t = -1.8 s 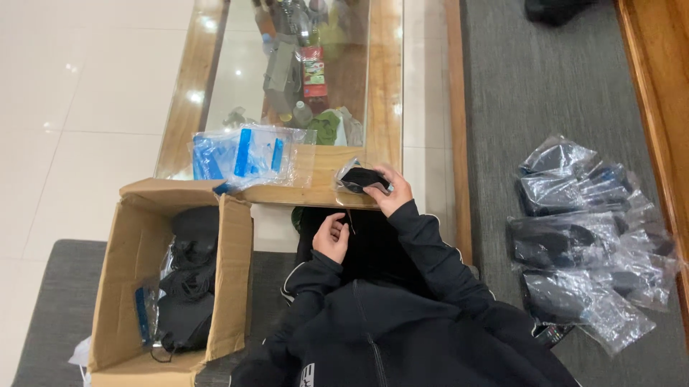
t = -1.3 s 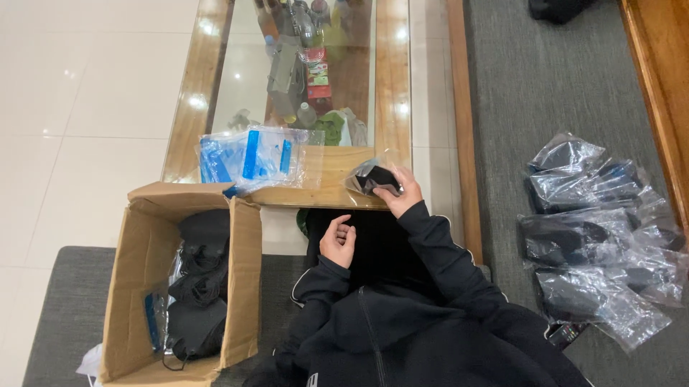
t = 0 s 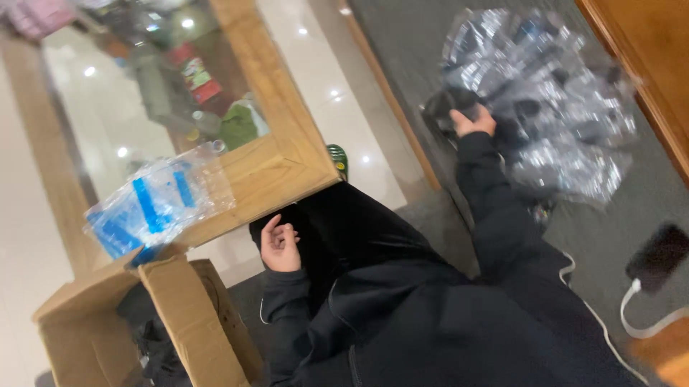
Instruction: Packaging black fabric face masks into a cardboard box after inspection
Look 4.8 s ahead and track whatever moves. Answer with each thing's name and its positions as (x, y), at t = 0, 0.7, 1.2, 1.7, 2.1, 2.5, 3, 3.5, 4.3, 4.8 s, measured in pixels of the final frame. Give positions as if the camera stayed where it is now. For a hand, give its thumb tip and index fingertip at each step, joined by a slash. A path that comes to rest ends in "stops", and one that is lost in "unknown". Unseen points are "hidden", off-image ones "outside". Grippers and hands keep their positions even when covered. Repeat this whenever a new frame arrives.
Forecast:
black masks in clear plastic bag: (452, 110) (474, 97) (466, 100) stops
stack of black face masks: (140, 309) (140, 309) (140, 309) (140, 309) (140, 309) (140, 309) (140, 309) (144, 314) (140, 316) (121, 319)
left hand: (287, 224)/(278, 217) (284, 226)/(278, 217) (283, 226)/(277, 217) (289, 266)/(280, 253) outside (132, 380)/(124, 382) (137, 312)/(130, 328) (141, 317)/(129, 336) (140, 309)/(125, 327) (124, 317)/(114, 332)
right hand: (448, 108)/(471, 101) (474, 102)/(511, 88) (452, 98)/(492, 75) (284, 231)/(267, 225) (295, 217)/(278, 206) (295, 217)/(274, 209) (297, 219)/(277, 213) (299, 220)/(278, 214) (300, 218)/(279, 213) (294, 218)/(275, 215)

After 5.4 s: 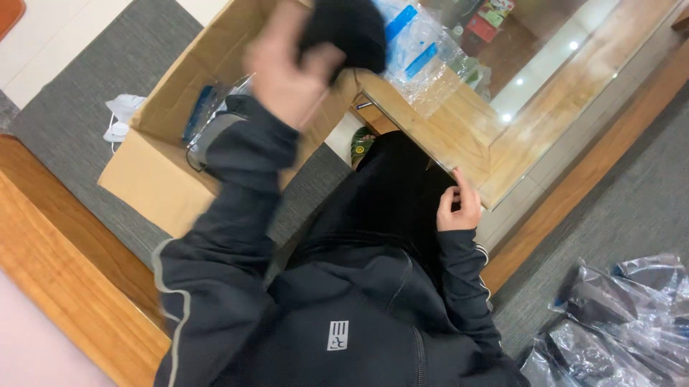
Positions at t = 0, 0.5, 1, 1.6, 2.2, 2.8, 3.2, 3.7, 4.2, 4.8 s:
stack of black face masks: (344, 34) (469, 164) (487, 141) (482, 143) (487, 141) (478, 144) (489, 157) (506, 155) (505, 153) (453, 161)
small bunch of black masks with white label: hidden (290, 81) (290, 81) (295, 79) (296, 81) (318, 67) hidden hidden hidden hidden
left hand: (332, 54)/(321, 27) (457, 168)/(466, 147) (268, 83)/(242, 73) (286, 99)/(262, 69) (287, 102)/(271, 76) (319, 66)/(315, 34) (456, 159)/(497, 125) (475, 167)/(488, 144) (468, 161)/(474, 139) (448, 170)/(440, 149)
right hand: (454, 191)/(455, 171) (456, 171)/(483, 152) (487, 161)/(533, 158) (484, 161)/(512, 153) (486, 160)/(510, 157) (471, 162)/(499, 153) (466, 167)/(495, 154) (478, 168)/(497, 150) (478, 164)/(492, 147) (462, 166)/(480, 154)

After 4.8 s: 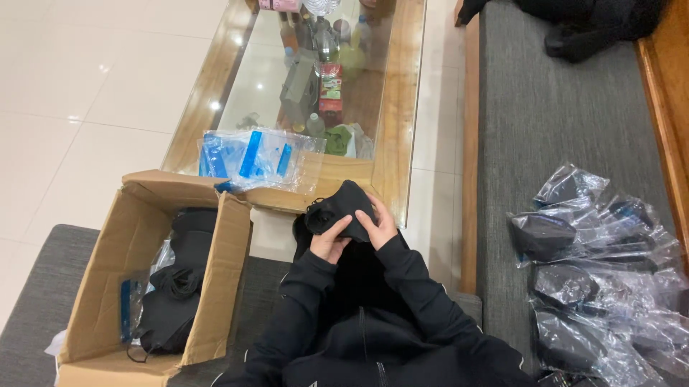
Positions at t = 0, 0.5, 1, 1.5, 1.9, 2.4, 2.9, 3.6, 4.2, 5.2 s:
stack of black face masks: (341, 212) (332, 214) (333, 216) (333, 216) (330, 216) (325, 212) (325, 215) (323, 224) stops
black face mask: hidden hidden hidden hidden hidden (339, 194) (341, 198) (363, 189) (366, 182) (366, 182)
left hand: (351, 217)/(340, 205) (348, 220)/(328, 213) (348, 221)/(331, 216) (347, 222)/(331, 217) (349, 218)/(331, 215) (347, 216)/(333, 207) (347, 222)/(333, 210) (337, 229)/(325, 218) (335, 229)/(327, 221) (338, 234)/(328, 223)
right hand: (357, 209)/(367, 191) (355, 219)/(360, 198) (353, 219)/(357, 200) (353, 217)/(362, 199) (352, 215)/(356, 202) (355, 205)/(345, 200) (349, 210)/(352, 203) (377, 193)/(384, 192) (372, 199)/(386, 178) (341, 217)/(340, 195)

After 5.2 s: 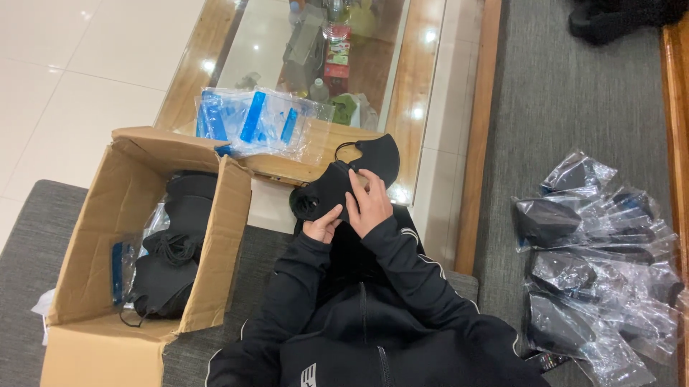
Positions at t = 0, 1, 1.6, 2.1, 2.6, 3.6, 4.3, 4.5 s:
black face mask: hidden (342, 178) (375, 160) stops
left hand: (342, 208)/(331, 197) (342, 203)/(333, 195) (335, 205)/(330, 194) (337, 207)/(330, 200) (341, 207)/(331, 195) (356, 216)/(341, 197) (343, 210)/(332, 198) (341, 207)/(332, 198)
right hand: (349, 191)/(350, 168) (361, 184)/(365, 176) (389, 167)/(401, 155) (375, 175)/(383, 163) (347, 193)/(352, 168) (347, 184)/(346, 183) (348, 201)/(348, 195) (355, 193)/(355, 186)

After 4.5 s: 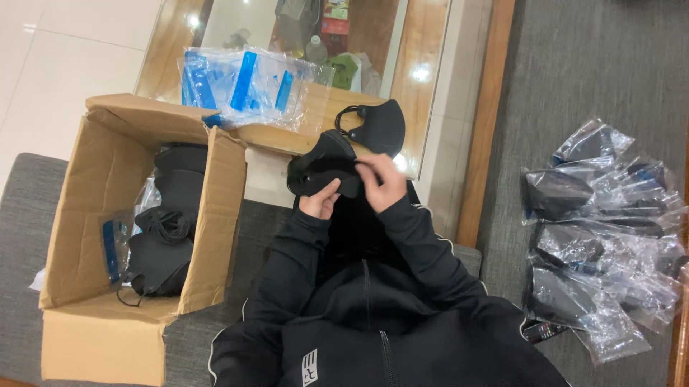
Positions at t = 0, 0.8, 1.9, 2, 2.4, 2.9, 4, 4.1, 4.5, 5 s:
stack of black face masks: (323, 178) (316, 166) (328, 174) (328, 175) (326, 178) (319, 173) stops
black face mask: (334, 152) (371, 124) (377, 127) (377, 127) (377, 127) (377, 127) hidden hidden hidden hidden
black face mask: hidden hidden hidden hidden hidden (335, 153) (374, 124) stops
left hand: (340, 178)/(331, 169) (328, 170)/(323, 181) (346, 186)/(335, 171) (348, 186)/(337, 172) (350, 189)/(338, 173) (339, 181)/(325, 167) (330, 173)/(312, 179) (333, 174)/(317, 180) (336, 181)/(325, 170) (339, 182)/(329, 177)
right hand: (356, 164)/(355, 157) (376, 139)/(385, 112) (340, 156)/(342, 125) (341, 155)/(338, 132) (335, 156)/(334, 149) (345, 177)/(343, 169) (390, 140)/(399, 132) (388, 142)/(401, 128) (388, 142)/(389, 129) (339, 172)/(351, 138)

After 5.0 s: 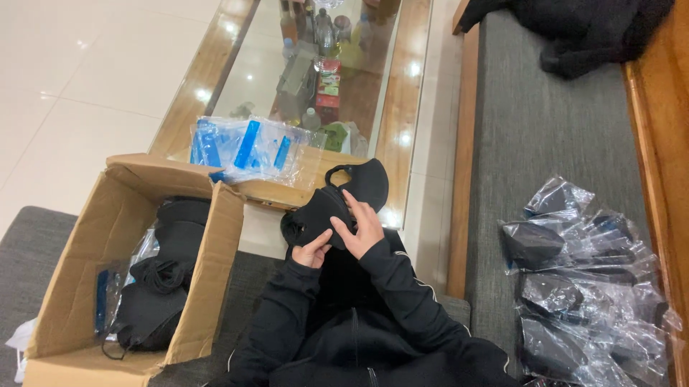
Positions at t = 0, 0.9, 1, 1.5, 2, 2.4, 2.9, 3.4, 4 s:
black face mask: hidden hidden hidden (329, 206) (330, 204) (365, 183) stops
left hand: (333, 231)/(324, 227) (343, 238)/(326, 225) (343, 238)/(326, 223) (334, 233)/(318, 217) (330, 232)/(323, 226) (319, 229)/(322, 231) (328, 227)/(322, 235) (333, 234)/(325, 240) (341, 238)/(331, 227)
right hand: (333, 221)/(344, 191) (342, 212)/(339, 211) (338, 215)/(335, 212) (339, 225)/(340, 218) (356, 208)/(356, 202) (378, 196)/(382, 190) (347, 199)/(349, 176) (349, 200)/(349, 177) (338, 214)/(341, 188)

